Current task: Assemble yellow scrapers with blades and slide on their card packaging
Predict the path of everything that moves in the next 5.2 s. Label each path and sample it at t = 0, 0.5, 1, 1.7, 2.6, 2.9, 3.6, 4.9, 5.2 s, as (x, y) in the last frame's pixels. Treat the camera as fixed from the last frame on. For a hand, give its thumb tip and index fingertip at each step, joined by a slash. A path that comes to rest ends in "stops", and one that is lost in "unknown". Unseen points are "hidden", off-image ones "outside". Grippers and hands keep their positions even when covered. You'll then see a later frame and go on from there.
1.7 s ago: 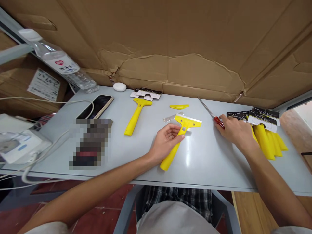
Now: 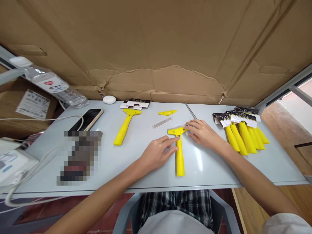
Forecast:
black and white card sleeve: (135, 104) (135, 104) (135, 104) (135, 104) (140, 103) (141, 104) hidden (161, 153) (161, 154)
left hand: (175, 146)/(179, 139) (163, 159)/(162, 144) (164, 158)/(162, 143) (163, 158)/(162, 143) (142, 108)/(135, 101) (141, 107)/(137, 101) unknown
right hand: (189, 133)/(184, 128) (189, 155)/(188, 138) (190, 155)/(188, 138) (190, 154)/(188, 139) (190, 154)/(189, 139) (190, 154)/(188, 139) (190, 154)/(188, 139) (171, 145)/(173, 143) (174, 142)/(176, 142)

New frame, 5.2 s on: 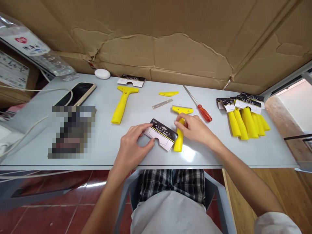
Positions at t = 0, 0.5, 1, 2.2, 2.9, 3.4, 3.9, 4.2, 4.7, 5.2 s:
yellow scraper: (180, 128) (185, 107) (181, 108) (179, 110) (180, 112) (182, 112) (174, 120) (174, 121) (176, 119) (176, 113)
black and white card sleeve: (161, 135) (165, 132) (170, 135) (170, 129) (170, 131) (172, 128) (170, 129) (170, 129) (172, 128) (176, 124)
left hand: (152, 137)/(154, 125) (155, 135)/(157, 124) (161, 138)/(161, 121) (164, 134)/(160, 117) (163, 135)/(158, 118) (166, 132)/(159, 117) (163, 132)/(156, 117) (163, 131)/(154, 113) (171, 140)/(170, 135) (174, 136)/(172, 131)
right hand: (175, 123)/(176, 124) (181, 105)/(182, 104) (177, 105)/(179, 104) (171, 113)/(174, 110) (174, 112)/(175, 111) (178, 110)/(178, 111) (172, 114)/(171, 119) (171, 114)/(175, 124) (178, 124)/(183, 126) (180, 124)/(179, 119)

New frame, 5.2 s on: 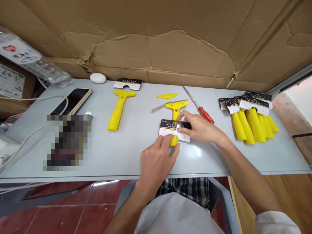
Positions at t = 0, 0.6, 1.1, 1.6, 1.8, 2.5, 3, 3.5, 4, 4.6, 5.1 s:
yellow scraper: (175, 117) (174, 117) (174, 115) (172, 117) (171, 116) (169, 116) (168, 112) (168, 111) (170, 121) (175, 125) (185, 136)
black and white card sleeve: (175, 130) (163, 122) (162, 120) (162, 119) (162, 118) (161, 119) (162, 118) (166, 119) (179, 103) (178, 102) (177, 111)
left hand: (173, 142)/(172, 137) (164, 135)/(165, 130) (163, 131)/(165, 127) (164, 130)/(165, 126) (164, 130)/(165, 127) (161, 131)/(162, 127) (161, 131)/(162, 131) (161, 132)/(161, 132) (161, 142)/(162, 145) (169, 150)/(169, 151) (174, 111)/(171, 103)
right hand: (179, 129)/(179, 123) (180, 131)/(174, 129) (178, 123)/(172, 124) (174, 123)/(167, 123) (176, 123)/(170, 122) (170, 123)/(176, 125) (169, 121)/(176, 125) (166, 122)/(166, 125) (180, 106)/(180, 106) (184, 103)/(197, 104) (183, 108)/(195, 108)

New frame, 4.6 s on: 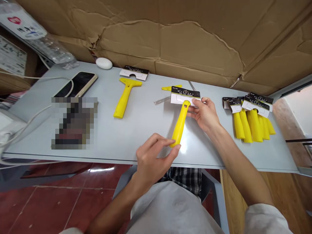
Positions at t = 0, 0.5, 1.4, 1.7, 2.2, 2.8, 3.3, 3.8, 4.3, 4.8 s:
yellow scraper: (182, 118) (189, 129) (186, 129) (185, 139) (188, 126) (188, 125) (188, 125) (188, 125) (188, 124) (244, 118)
black and white card sleeve: (185, 97) (183, 105) (179, 110) (180, 118) (184, 107) (184, 106) (184, 106) (184, 106) (182, 105) (240, 95)
left hand: (175, 140)/(176, 141) (181, 105)/(179, 97) (176, 110)/(174, 107) (176, 116)/(177, 112) (177, 105)/(178, 101) (165, 131)/(163, 117) (165, 132)/(163, 119) (165, 132)/(164, 119) stops
right hand: (191, 98)/(203, 101) (191, 103)/(201, 104) (183, 129)/(181, 119) (184, 136)/(180, 129) (185, 122)/(183, 118) (198, 129)/(196, 118) (196, 135)/(196, 120) (197, 132)/(194, 123) (184, 119)/(183, 112) (239, 111)/(237, 102)

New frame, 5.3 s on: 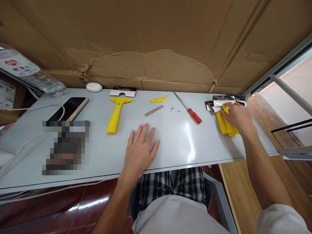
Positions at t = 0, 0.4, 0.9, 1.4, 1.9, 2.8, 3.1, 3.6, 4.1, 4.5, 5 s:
yellow scraper: (116, 114) (116, 114) (117, 107) (153, 127) (171, 134) stops
black and white card sleeve: (123, 92) (123, 92) (123, 92) (123, 92) (123, 92) (139, 95) stops
thin metal blade: (154, 110) (154, 110) (154, 110) (154, 110) (154, 110) (154, 110) (154, 110) (157, 109) (156, 111) (156, 111) (165, 112)
left hand: (157, 140)/(155, 129) (157, 140)/(155, 129) (122, 121)/(119, 112) (148, 141)/(154, 132) (162, 120)/(161, 114) (149, 107)/(154, 105) (154, 107)/(160, 106) (150, 111)/(154, 109) (146, 111)/(150, 112) (147, 112)/(150, 111) (160, 116)/(158, 115)
right hand: (223, 110)/(226, 105) (207, 110)/(211, 106) (187, 113)/(190, 110) (189, 112)/(188, 108) (188, 114)/(187, 109) (188, 115)/(187, 110) (188, 115)/(187, 110) (186, 115)/(187, 110) (171, 131)/(167, 127) (174, 127)/(169, 122) (179, 121)/(174, 116)

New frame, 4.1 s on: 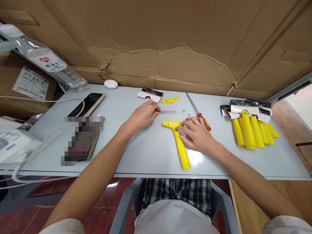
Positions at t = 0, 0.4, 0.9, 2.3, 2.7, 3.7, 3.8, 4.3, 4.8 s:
thin metal blade: (167, 112) (167, 113) (176, 115) (178, 120) (181, 119) (180, 121) stops
left hand: (157, 112)/(160, 113) (157, 113)/(161, 111) (171, 119)/(169, 117) (174, 126)/(175, 121) (174, 123)/(177, 122) (174, 122)/(176, 122) (174, 122)/(177, 122) (174, 123)/(175, 124) (173, 123)/(174, 121)
right hand: (181, 135)/(177, 131) (184, 132)/(179, 126) (190, 125)/(185, 119) (186, 131)/(181, 125) (188, 130)/(182, 124) (195, 125)/(186, 121) (195, 125)/(185, 121) (193, 127)/(185, 123) (188, 125)/(186, 125)

